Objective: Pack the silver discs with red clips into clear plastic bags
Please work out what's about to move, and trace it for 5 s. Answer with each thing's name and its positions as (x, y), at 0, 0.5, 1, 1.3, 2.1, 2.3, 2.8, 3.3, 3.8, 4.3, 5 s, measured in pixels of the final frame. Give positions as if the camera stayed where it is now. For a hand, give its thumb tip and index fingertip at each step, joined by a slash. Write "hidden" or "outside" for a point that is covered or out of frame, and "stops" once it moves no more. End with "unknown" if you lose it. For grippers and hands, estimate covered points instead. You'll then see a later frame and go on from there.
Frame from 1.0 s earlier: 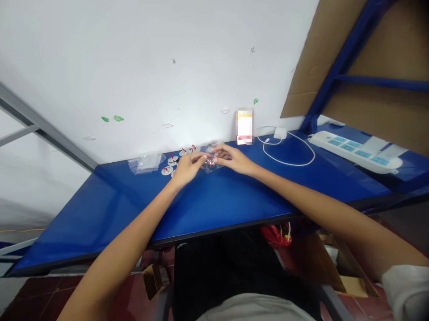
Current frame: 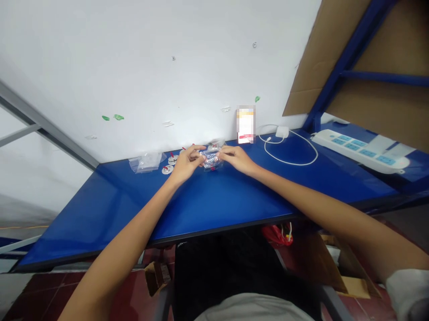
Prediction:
clear plastic bag of silver discs: (211, 160) (216, 162) (215, 160) (215, 160) (217, 163) (214, 164) (213, 166) (213, 164) (216, 167) (219, 164) (214, 165)
left hand: (207, 157)/(207, 150) (212, 161)/(215, 151) (208, 157)/(211, 153) (207, 157)/(210, 154) (209, 160)/(213, 154) (206, 159)/(209, 158) (208, 160)/(209, 160) (210, 158)/(208, 149) (214, 161)/(213, 161) (218, 168)/(218, 162) (217, 170)/(219, 163)
right hand: (216, 154)/(219, 163) (216, 154)/(212, 158) (219, 150)/(213, 156) (219, 149)/(212, 156) (218, 149)/(212, 157) (216, 158)/(213, 153) (215, 159)/(214, 159) (216, 158)/(218, 161) (215, 159)/(215, 162) (218, 155)/(215, 156) (215, 158)/(215, 160)

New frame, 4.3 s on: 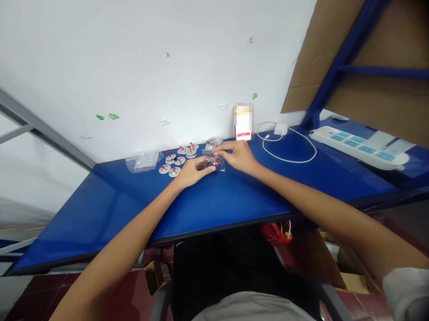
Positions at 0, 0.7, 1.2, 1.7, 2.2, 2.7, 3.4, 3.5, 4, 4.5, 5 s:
clear plastic bag of silver discs: (216, 163) (211, 164) (211, 161) (213, 155) (214, 159) (209, 164) (216, 146) (217, 146) (219, 152) stops
left hand: (215, 167)/(216, 161) (214, 168)/(216, 162) (212, 166)/(213, 160) (209, 158)/(209, 153) (212, 160)/(211, 150) (212, 162)/(209, 161) (214, 141)/(211, 138) (212, 144)/(211, 140) (190, 147)/(189, 150) (179, 158)/(183, 157) (181, 160)/(182, 162)
right hand: (215, 153)/(212, 154) (212, 156)/(212, 159) (215, 154)/(210, 153) (215, 151)/(216, 154) (213, 153)/(213, 154) (210, 165)/(210, 159) (231, 143)/(230, 135) (230, 145)/(227, 137) (223, 157)/(215, 153) (221, 153)/(215, 156) (223, 155)/(216, 158)

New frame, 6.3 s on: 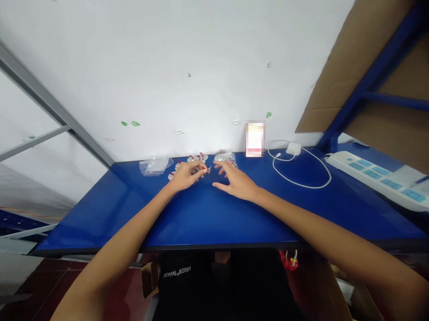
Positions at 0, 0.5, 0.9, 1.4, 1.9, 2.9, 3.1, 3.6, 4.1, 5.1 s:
clear plastic zip bag: hidden hidden hidden (157, 166) (203, 156) (223, 173) (225, 174) (223, 173) (229, 186) (228, 183)
left hand: (208, 172)/(207, 172) (201, 171)/(201, 172) (199, 168)/(198, 170) (169, 158)/(165, 160) (197, 167)/(201, 165) (217, 184)/(223, 178) (212, 177)/(217, 169) (215, 178)/(217, 177) (218, 187)/(220, 187) (220, 200)/(231, 193)
right hand: (214, 186)/(211, 164) (212, 183)/(209, 165) (218, 180)/(211, 169) (221, 178)/(214, 176) (220, 168)/(214, 169) (220, 167)/(221, 171) (220, 168)/(222, 172) (217, 177)/(216, 174) (219, 191)/(211, 178) (220, 196)/(212, 183)

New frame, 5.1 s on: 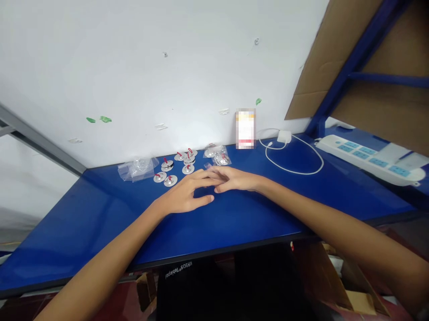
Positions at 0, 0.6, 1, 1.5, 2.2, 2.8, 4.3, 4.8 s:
clear plastic zip bag: (221, 178) (219, 178) (220, 169) (220, 170) (222, 172) (222, 172) (229, 165) (227, 167)
silver disc with red clip: (188, 169) (188, 169) (189, 168) (189, 168) (185, 157) (192, 158) (225, 169) (224, 174)
silver disc with red clip: (171, 181) (171, 181) (171, 181) (171, 181) (171, 181) (171, 181) (171, 181) (176, 171)
left hand: (214, 198)/(226, 189) (216, 197)/(228, 180) (195, 167)/(203, 164) (190, 170)/(190, 168) (184, 156)/(189, 154) (193, 157)/(193, 157) (172, 178)/(175, 171) (178, 169)/(177, 170)
right hand: (214, 194)/(204, 180) (217, 193)/(210, 183) (215, 181)/(213, 177) (213, 182)/(211, 173) (209, 180)/(209, 174) (210, 180)/(210, 174) (224, 155)/(218, 155) (221, 161)/(215, 161)

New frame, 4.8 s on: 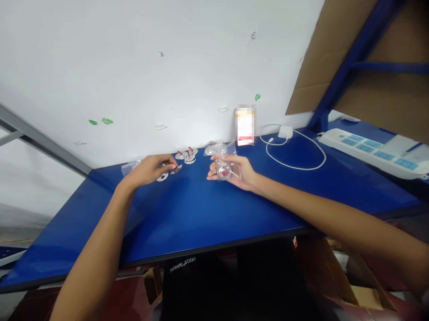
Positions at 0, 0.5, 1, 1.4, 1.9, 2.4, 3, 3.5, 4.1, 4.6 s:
clear plastic zip bag: (226, 165) (219, 176) (220, 181) (223, 188) (223, 184) (226, 169) (215, 169) (209, 174) stops
silver disc with red clip: (223, 171) (222, 183) (222, 188) (222, 184) (223, 179) (223, 173) (216, 177) hidden hidden hidden
silver disc with red clip: (176, 169) (190, 165) (205, 173) (210, 185) (216, 179) (222, 172) (214, 176) hidden hidden hidden
left hand: (178, 168)/(177, 169) (190, 160)/(185, 159) (202, 170)/(203, 166) (210, 181)/(213, 182) (208, 179)/(217, 180) (207, 167)/(207, 164) (212, 172)/(210, 167) (205, 164)/(205, 165) (202, 164)/(204, 162) (201, 166)/(202, 167)
right hand: (220, 159)/(214, 159) (209, 175)/(205, 175) (206, 187)/(201, 186) (208, 197)/(201, 193) (208, 190)/(203, 190) (215, 163)/(212, 157) (212, 157)/(208, 156) (209, 162)/(206, 161) (212, 161)/(207, 160) (213, 163)/(208, 166)

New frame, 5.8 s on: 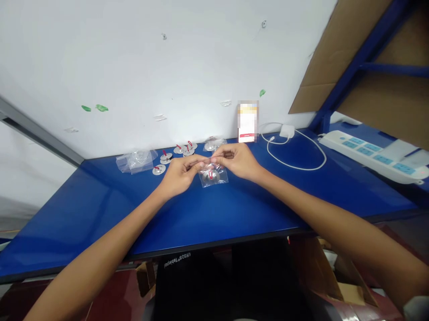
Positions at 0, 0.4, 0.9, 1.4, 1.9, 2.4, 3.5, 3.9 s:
clear plastic zip bag: (213, 174) (210, 172) (214, 177) (212, 174) (210, 176) (209, 174) (207, 165) (205, 149)
left hand: (208, 163)/(213, 161) (205, 164)/(209, 160) (210, 169)/(214, 164) (205, 165)/(209, 162) (210, 167)/(211, 170) (207, 165)/(209, 167) (206, 164)/(209, 164) (201, 153)/(198, 149)
right hand: (210, 159)/(212, 161) (216, 160)/(209, 159) (209, 167)/(210, 163) (214, 162)/(211, 156) (208, 166)/(210, 158) (210, 165)/(211, 161) (218, 167)/(208, 162) (225, 150)/(221, 146)

